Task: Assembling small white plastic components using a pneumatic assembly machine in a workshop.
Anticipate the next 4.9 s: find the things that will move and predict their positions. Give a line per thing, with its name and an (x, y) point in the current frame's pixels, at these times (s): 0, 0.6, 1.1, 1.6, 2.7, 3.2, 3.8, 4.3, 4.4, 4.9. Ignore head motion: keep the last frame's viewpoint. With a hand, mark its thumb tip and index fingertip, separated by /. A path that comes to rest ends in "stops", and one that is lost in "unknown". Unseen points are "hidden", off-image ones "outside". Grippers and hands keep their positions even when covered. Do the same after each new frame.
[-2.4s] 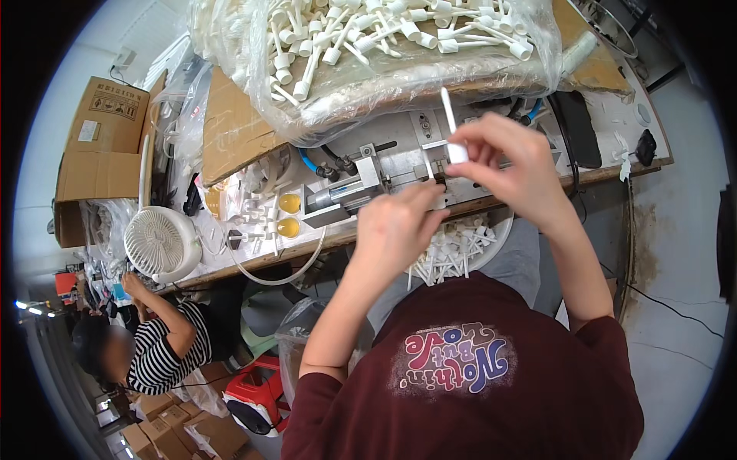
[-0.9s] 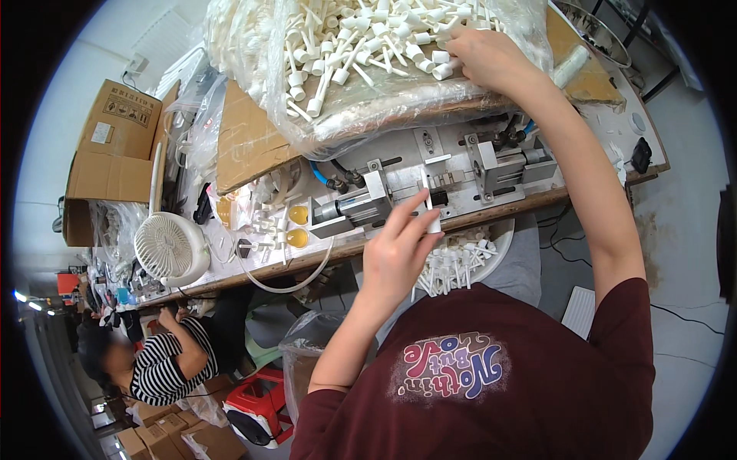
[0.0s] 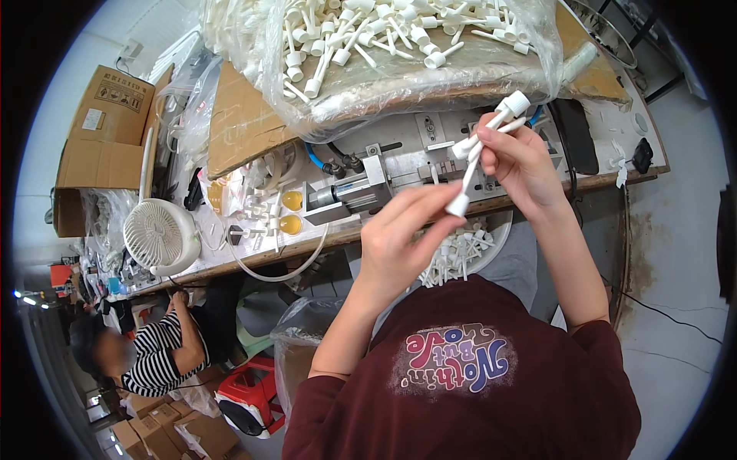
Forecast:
bunch of white plastic stems: (493, 127) (511, 177) (481, 185) (497, 192) (488, 192) (432, 169) (432, 173) hidden hidden hidden
white plastic stem with cap: (464, 191) (432, 169) hidden hidden hidden hidden hidden hidden hidden hidden
white plastic stem with cap: hidden (503, 189) (448, 199) (431, 169) hidden hidden hidden hidden hidden hidden
white plastic stem with cap: (441, 56) (441, 56) (441, 56) (441, 56) (441, 56) (439, 55) (457, 150) (428, 164) (429, 162) (436, 191)
white plastic stem with cap: (317, 77) (317, 77) (317, 77) (317, 77) (317, 77) (317, 77) (317, 77) (321, 64) (325, 54) (330, 90)
left hand: (456, 220)/(456, 187) (440, 213)/(439, 194) (459, 232)/(455, 205) (442, 213)/(439, 192) (455, 221)/(453, 197) (440, 214)/(440, 196) (445, 215)/(439, 193) (326, 74)/(318, 56) (338, 77)/(330, 58) (346, 109)/(337, 80)
right hand: (486, 130)/(477, 125) (497, 171)/(499, 155) (482, 193)/(472, 171) (492, 195)/(484, 176) (487, 179)/(481, 184) (426, 59)/(450, 45) (466, 182)/(467, 160) (448, 208)/(445, 200) (450, 208)/(449, 202) (425, 101)/(433, 79)

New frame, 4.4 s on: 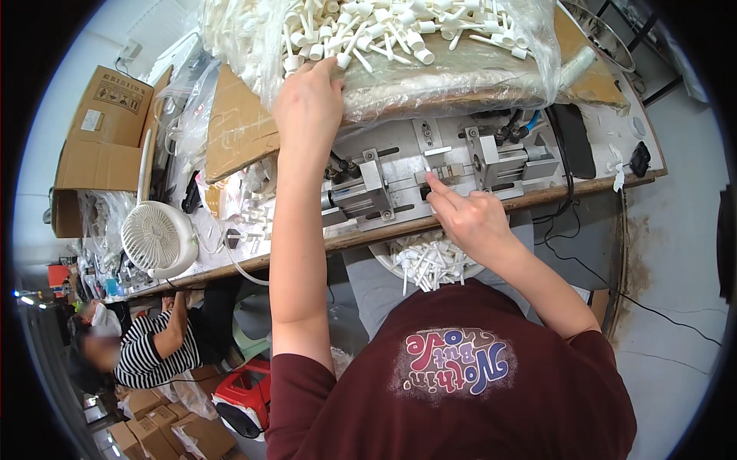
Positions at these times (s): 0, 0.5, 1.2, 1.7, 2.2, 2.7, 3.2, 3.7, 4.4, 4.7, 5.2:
white plastic stem with cap: (427, 167) (434, 196) hidden hidden hidden hidden hidden hidden hidden hidden hidden
white plastic stem with cap: (325, 58) (329, 94) (433, 189) (430, 168) (434, 189) hidden hidden hidden hidden hidden hidden
white plastic stem with cap: hidden hidden hidden (422, 58) (470, 139) (430, 179) (429, 171) hidden hidden hidden hidden
white plastic stem with cap: hidden hidden hidden hidden hidden (412, 69) (460, 103) (439, 193) (433, 192) hidden hidden
white plastic stem with cap: hidden hidden (359, 77) (359, 77) (359, 77) (359, 77) (359, 77) (364, 75) (408, 169) (427, 175) (427, 168)
bunch of white plastic stems: hidden hidden hidden hidden hidden hidden hidden hidden hidden (399, 44) (428, 34)
left hand: (337, 80)/(330, 61) (345, 114)/(336, 84) (441, 222)/(438, 203) (439, 216)/(441, 197) (452, 211)/(440, 176) (438, 223)/(437, 206) (440, 218)/(438, 198) (353, 79)/(351, 61) (414, 204)/(410, 175) (435, 223)/(436, 204) (439, 217)/(437, 199)
right hand: (447, 212)/(446, 207) (424, 106)/(432, 84) (398, 68)/(373, 43) (434, 63)/(430, 53) (473, 92)/(469, 104) (417, 67)/(431, 58) (458, 118)/(458, 91) (446, 227)/(447, 209) (429, 123)/(428, 98) (420, 57)/(411, 35) (412, 56)/(427, 46)

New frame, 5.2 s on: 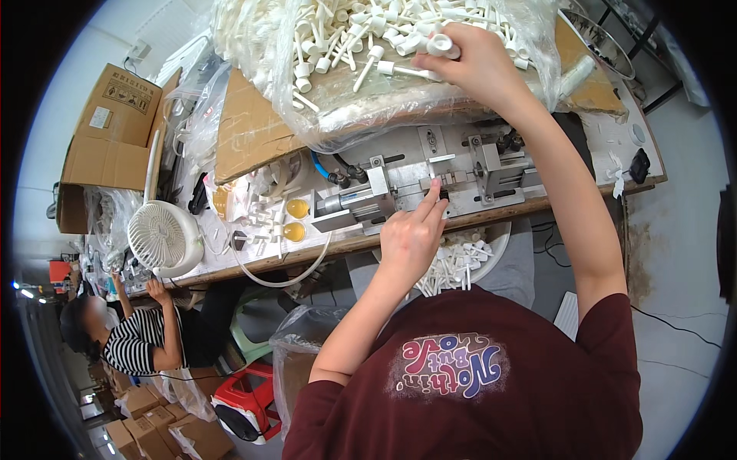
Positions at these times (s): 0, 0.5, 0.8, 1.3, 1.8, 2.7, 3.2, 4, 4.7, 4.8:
bunch of white plastic stems: (435, 45) (472, 131) (466, 185) (499, 164) (505, 189) (504, 206) (490, 193) (475, 197) (432, 175) (434, 174)
white plastic stem with cap: hidden hidden hidden hidden hidden (496, 215) (459, 213) (434, 182) hidden hidden
white plastic stem with cap: (370, 64) (370, 64) (370, 64) (370, 64) (370, 64) (370, 64) (370, 64) (370, 64) (412, 58) (411, 57)
left hand: (443, 222)/(442, 205) (439, 182)/(405, 132) (465, 217)/(438, 171) (438, 223)/(436, 202) (444, 222)/(440, 205) (444, 221)/(443, 204) (460, 243)/(458, 223) (447, 222)/(442, 206) (409, 78)/(404, 63) (412, 81)/(404, 68)
right hand: (420, 65)/(434, 56) (466, 118)/(456, 127) (452, 180)/(452, 164) (489, 167)/(485, 153) (506, 195)/(499, 180) (487, 200)/(507, 169) (466, 195)/(480, 178) (477, 226)/(478, 207) (447, 216)/(442, 207) (445, 215)/(441, 205)

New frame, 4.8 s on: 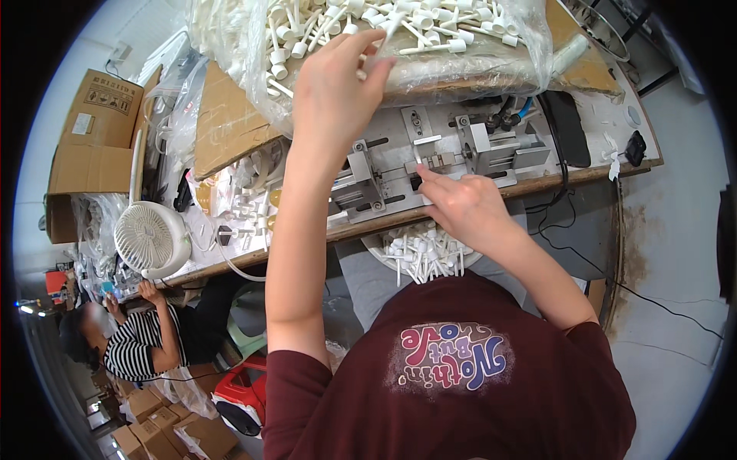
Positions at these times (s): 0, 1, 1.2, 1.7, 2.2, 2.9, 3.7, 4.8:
white plastic stem with cap: (387, 34) (418, 157) (419, 157) (421, 157) hidden hidden hidden hidden
bunch of white plastic stems: hidden (412, 27) (443, 15) (478, 1) (450, 134) (501, 149) (451, 178) (485, 207)
white plastic stem with cap: hidden hidden hidden hidden (428, 176) (420, 163) hidden hidden
white plastic stem with cap: hidden hidden hidden hidden hidden hidden (442, 219) (419, 164)
left hand: (390, 61)/(381, 47) (427, 207)/(428, 188) (430, 208)/(430, 189) (434, 211)/(432, 193) (434, 201)/(424, 163) (431, 208)/(430, 190) (449, 242)/(431, 210) (458, 220)/(450, 187)
right hand: (432, 201)/(428, 190) (415, 37)/(411, 20) (425, 21)/(428, 7) outside (449, 119)/(432, 127) (483, 156)/(487, 139) (458, 210)/(447, 184) (477, 204)/(469, 181)

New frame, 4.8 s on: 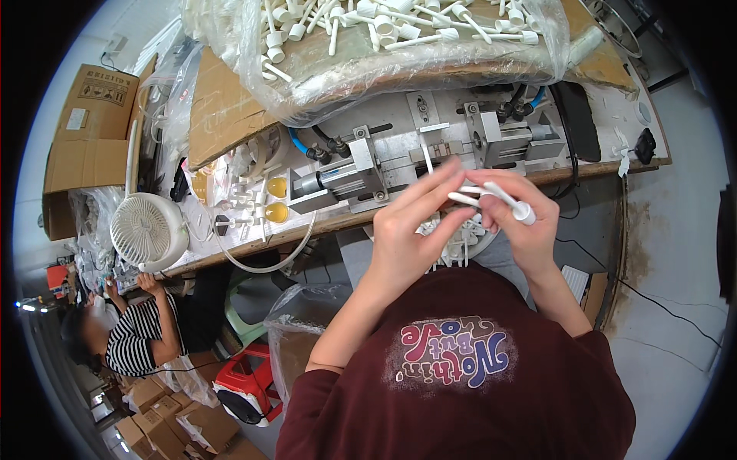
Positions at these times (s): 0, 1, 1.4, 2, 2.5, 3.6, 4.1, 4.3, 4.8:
bunch of white plastic stems: (495, 200) (501, 184) (479, 169) (508, 163) (485, 184) (424, 145) (424, 144) (429, 160) hidden
white plastic stem with cap: hidden (480, 179) (457, 158) (425, 150) (429, 165) hidden hidden hidden hidden
bunch of white plastic stems: hidden hidden hidden hidden hidden (371, 27) (384, 8) outside (469, 149)
left hand: (466, 213)/(458, 178) (429, 200)/(432, 178) (470, 215)/(470, 186) (435, 196)/(437, 178) (467, 215)/(462, 188) (432, 198)/(434, 179) (433, 196)/(435, 177) (443, 208)/(443, 187) (442, 191)/(441, 146)
right hand: (487, 197)/(479, 173) (492, 181)/(476, 165) (473, 165)/(460, 148) (507, 166)/(489, 208) (469, 193)/(455, 190) (398, 25)/(358, 14) (390, 8)/outside outside (445, 136)/(436, 137)

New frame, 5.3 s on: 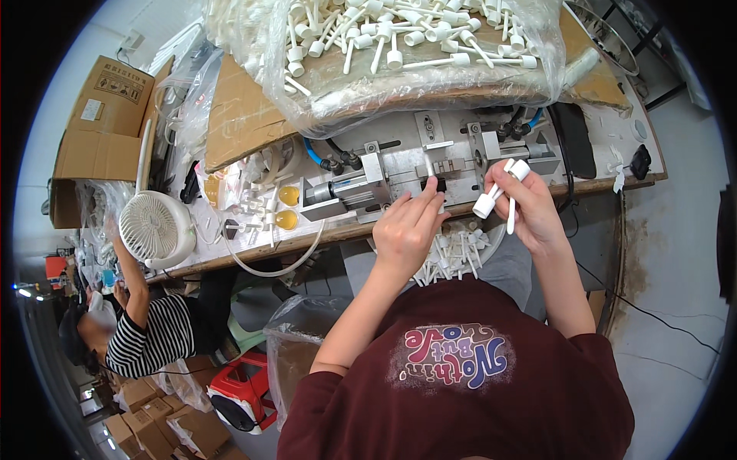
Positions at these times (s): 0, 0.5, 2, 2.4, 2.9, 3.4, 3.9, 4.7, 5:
bunch of white plastic stems: (502, 190) (499, 205) (487, 208) (511, 186) (520, 190) (444, 190) (432, 165) (450, 190) (431, 165)
white plastic stem with cap: (487, 200) (490, 217) (438, 194) (431, 166) (434, 171) hidden hidden hidden hidden
white plastic stem with cap: hidden hidden hidden hidden hidden hidden (375, 41) (383, 162) (387, 161)
left hand: (445, 214)/(439, 196) (445, 216)/(441, 195) (449, 225)/(441, 198) (436, 211)/(440, 194) (441, 195)/(431, 178) (398, 57)/(380, 40) (375, 57)/(369, 38) (382, 180)/(380, 150) (388, 186)/(375, 143)
right hand: (498, 169)/(489, 175) (491, 176)/(488, 193) (477, 194)/(482, 168) (545, 167)/(503, 168) (504, 218)/(509, 184) (451, 218)/(448, 199) (444, 207)/(439, 196) (459, 217)/(455, 199) (447, 207)/(439, 195)

